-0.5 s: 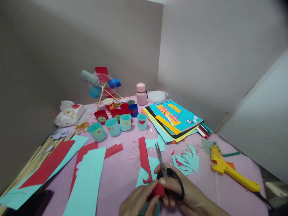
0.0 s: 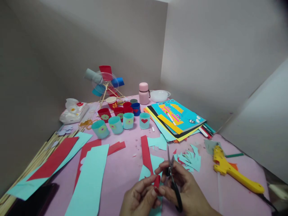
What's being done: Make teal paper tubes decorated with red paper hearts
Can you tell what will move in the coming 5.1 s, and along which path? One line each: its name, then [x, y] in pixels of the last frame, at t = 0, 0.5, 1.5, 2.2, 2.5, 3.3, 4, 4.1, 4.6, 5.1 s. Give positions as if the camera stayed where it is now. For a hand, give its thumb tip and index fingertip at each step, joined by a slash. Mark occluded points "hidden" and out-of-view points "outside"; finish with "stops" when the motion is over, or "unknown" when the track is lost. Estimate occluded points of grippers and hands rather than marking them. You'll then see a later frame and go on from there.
black-handled scissors: [171, 175] [172, 175] [166, 170] [161, 177] [160, 181] [163, 178] [163, 179] [164, 177] [166, 179] [165, 180]
small red paper heart cutout: [157, 182] [156, 184] [144, 192] [150, 190] [149, 193] [151, 194] [151, 193] [154, 196] [152, 195] [152, 193]
right hand: [157, 194]/[159, 172] [157, 191]/[161, 172] [158, 180]/[157, 167] [153, 194]/[152, 177] [151, 201]/[152, 182] [154, 198]/[153, 180] [153, 199]/[153, 179] [153, 196]/[154, 177] [153, 194]/[156, 176] [151, 201]/[154, 180]

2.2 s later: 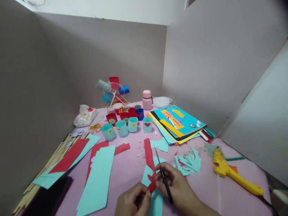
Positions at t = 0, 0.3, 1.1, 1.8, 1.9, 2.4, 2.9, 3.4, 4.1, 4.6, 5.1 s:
black-handled scissors: [162, 173] [161, 176] [164, 173] [164, 174] [165, 172] [166, 174] [165, 175] [159, 189] [153, 193] stops
small red paper heart cutout: [152, 184] [151, 185] [153, 187] [153, 187] [156, 189] [154, 187] [154, 186] [142, 181] stops
right hand: [155, 187]/[154, 173] [153, 192]/[154, 177] [155, 189]/[155, 175] [154, 191]/[155, 175] [155, 188]/[156, 173] [155, 185]/[157, 172] [153, 191]/[156, 175] [150, 205]/[151, 191] outside/[146, 206] outside/[148, 208] outside/[150, 208]

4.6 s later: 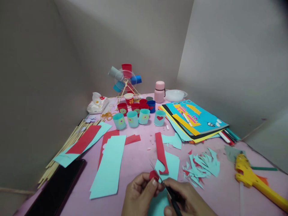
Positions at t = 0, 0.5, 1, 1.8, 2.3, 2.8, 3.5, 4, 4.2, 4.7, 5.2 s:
left hand: [160, 178]/[159, 187] [159, 177]/[159, 186] [157, 177]/[157, 185] [157, 177]/[155, 186] [155, 176]/[154, 186] [154, 175]/[154, 183] [152, 174]/[153, 181] [154, 175]/[154, 183] [153, 174]/[152, 182] [153, 174]/[151, 181] [152, 175]/[151, 186]

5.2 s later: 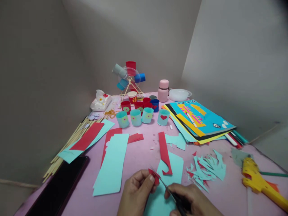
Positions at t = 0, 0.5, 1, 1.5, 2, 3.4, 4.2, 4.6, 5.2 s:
black-handled scissors: [170, 192] [171, 192] [170, 191] [170, 190] [170, 190] [182, 181] [171, 191] [181, 176] [183, 181]
small red paper heart cutout: [155, 177] [154, 176] [156, 178] [158, 181] [158, 181] [169, 188] [158, 177] [165, 183] [171, 182]
left hand: [156, 175]/[155, 186] [154, 174]/[153, 183] [155, 175]/[154, 185] [157, 176]/[154, 190] [159, 175]/[156, 190] [170, 184]/[169, 194] [160, 174]/[157, 179] [161, 198]/[167, 186] [165, 178]/[167, 179]
right hand: outside/[167, 207] outside/[168, 209] outside/[167, 207] outside/[166, 204] outside/[167, 205] [172, 193]/[170, 176] outside/[173, 206] [173, 194]/[170, 180] [173, 197]/[172, 179]

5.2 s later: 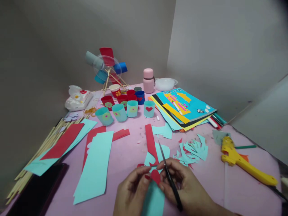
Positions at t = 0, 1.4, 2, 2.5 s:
black-handled scissors: [167, 173] [157, 189] stops
small red paper heart cutout: [155, 176] [137, 171] stops
left hand: [149, 174]/[151, 174] [142, 171]/[140, 180] stops
right hand: [158, 191]/[156, 173] outside/[150, 201] outside/[149, 201] [151, 214]/[150, 201]

